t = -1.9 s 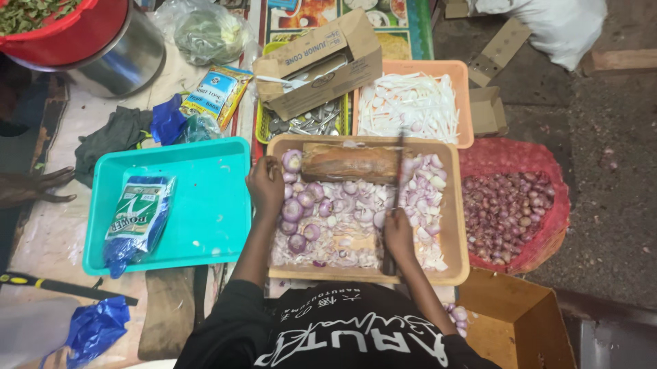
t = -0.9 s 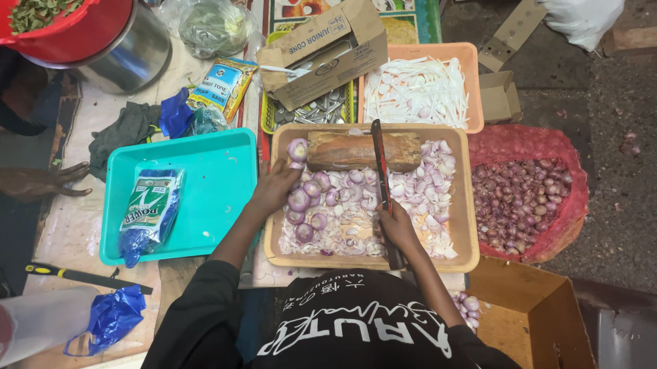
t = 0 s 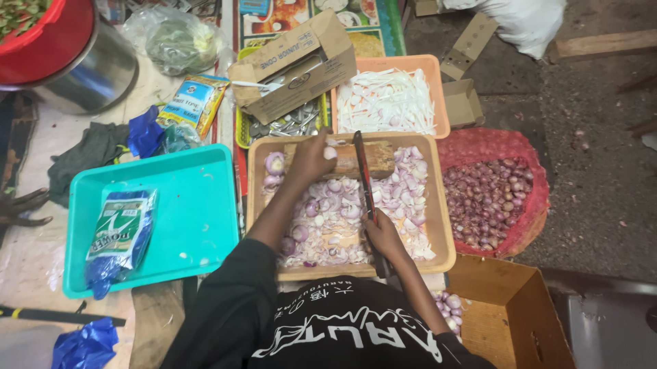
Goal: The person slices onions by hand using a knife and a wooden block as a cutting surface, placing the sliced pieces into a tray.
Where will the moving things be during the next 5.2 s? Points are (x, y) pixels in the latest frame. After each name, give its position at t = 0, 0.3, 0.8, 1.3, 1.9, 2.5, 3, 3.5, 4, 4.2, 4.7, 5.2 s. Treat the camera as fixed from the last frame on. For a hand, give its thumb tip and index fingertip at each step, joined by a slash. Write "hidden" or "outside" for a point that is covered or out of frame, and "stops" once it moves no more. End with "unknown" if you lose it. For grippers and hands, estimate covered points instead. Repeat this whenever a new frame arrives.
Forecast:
long dark knife: (369, 199) (358, 194) (349, 188) (338, 176) (347, 185) (341, 187) (336, 181) stops
left hand: (333, 159)/(329, 130) (330, 167)/(324, 143) (330, 162)/(325, 143) (330, 168)/(326, 149) (337, 162)/(327, 147) (328, 163)/(332, 155) (329, 162)/(329, 158) (328, 161)/(328, 156) (327, 163)/(327, 161) (328, 163)/(328, 158) (325, 163)/(325, 160) (325, 165)/(324, 163)
right hand: (364, 220)/(364, 221) (363, 218)/(367, 214) (356, 219)/(361, 209) (340, 198)/(346, 189) (345, 216)/(353, 195) (341, 210)/(348, 193) (338, 208)/(344, 195) (338, 207)/(344, 193) stops

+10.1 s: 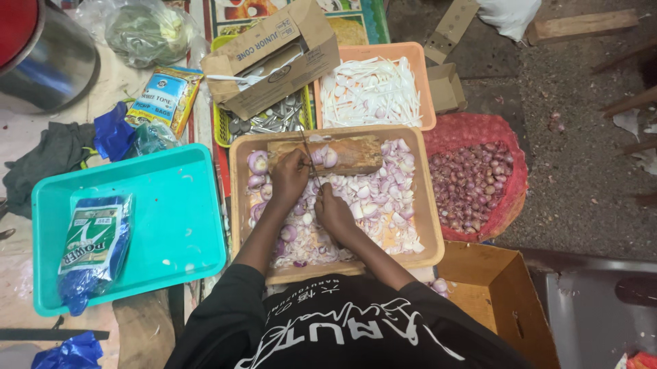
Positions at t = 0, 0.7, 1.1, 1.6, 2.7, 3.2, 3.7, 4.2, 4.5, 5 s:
long dark knife: (317, 179) (316, 176) (315, 176) (318, 177) (329, 185) (370, 190) (334, 176) (332, 174) stops
peeled red onion: (316, 157) (315, 154) (315, 154) (317, 154) (333, 155) hidden hidden hidden hidden hidden
peeled red onion half: (330, 157) (330, 157) (330, 157) (330, 157) (288, 150) (301, 148) (323, 156) (326, 157) stops
left hand: (304, 163)/(303, 161) (303, 162)/(302, 159) (303, 160)/(300, 155) (303, 160)/(301, 155) (288, 153)/(288, 139) (302, 152)/(300, 140) (320, 158)/(327, 151) (322, 160)/(324, 158) stops
right hand: (318, 200)/(324, 192) (316, 197)/(323, 188) (316, 200)/(323, 192) (319, 201)/(325, 190) (330, 215)/(334, 212) (358, 210)/(362, 206) (337, 204)/(342, 187) (332, 198)/(338, 190) stops

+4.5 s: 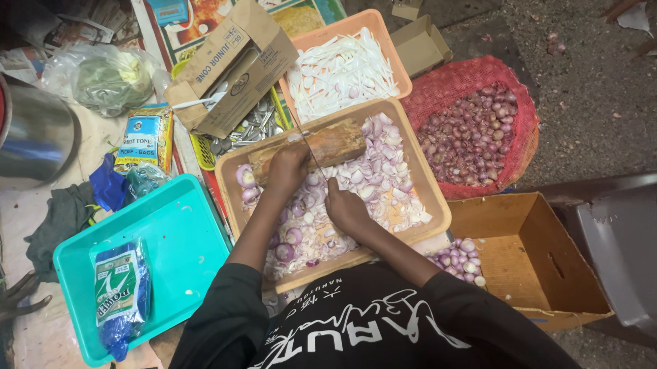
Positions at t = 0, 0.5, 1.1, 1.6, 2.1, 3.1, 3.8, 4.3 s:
long dark knife: (322, 173) (320, 171) (318, 166) stops
right hand: (329, 197)/(334, 189) (328, 193)/(332, 184) (326, 188)/(331, 179) stops

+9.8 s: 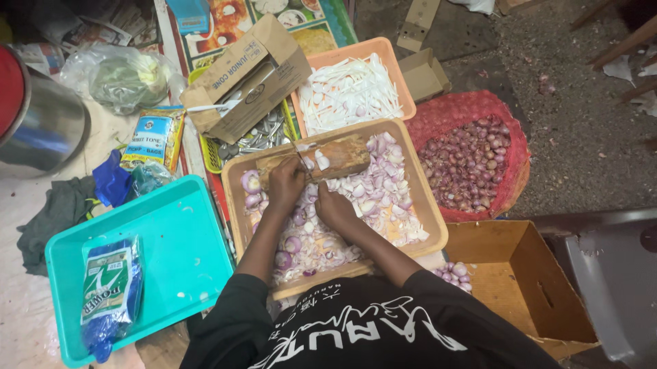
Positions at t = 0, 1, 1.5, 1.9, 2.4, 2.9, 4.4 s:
long dark knife: (312, 178) (309, 179) (309, 179) (309, 184) (307, 180) (363, 186) (371, 186)
left hand: (300, 172)/(302, 169) (299, 173)/(298, 171) (299, 175)/(299, 173) (300, 176)/(299, 175) (298, 174)/(298, 172) (307, 165)/(318, 150) (305, 199)/(287, 184)
right hand: (318, 199)/(323, 189) (318, 202)/(323, 193) (316, 200)/(320, 187) (318, 207)/(321, 200) (316, 202)/(319, 195) (364, 205)/(364, 201) (368, 204)/(373, 203)

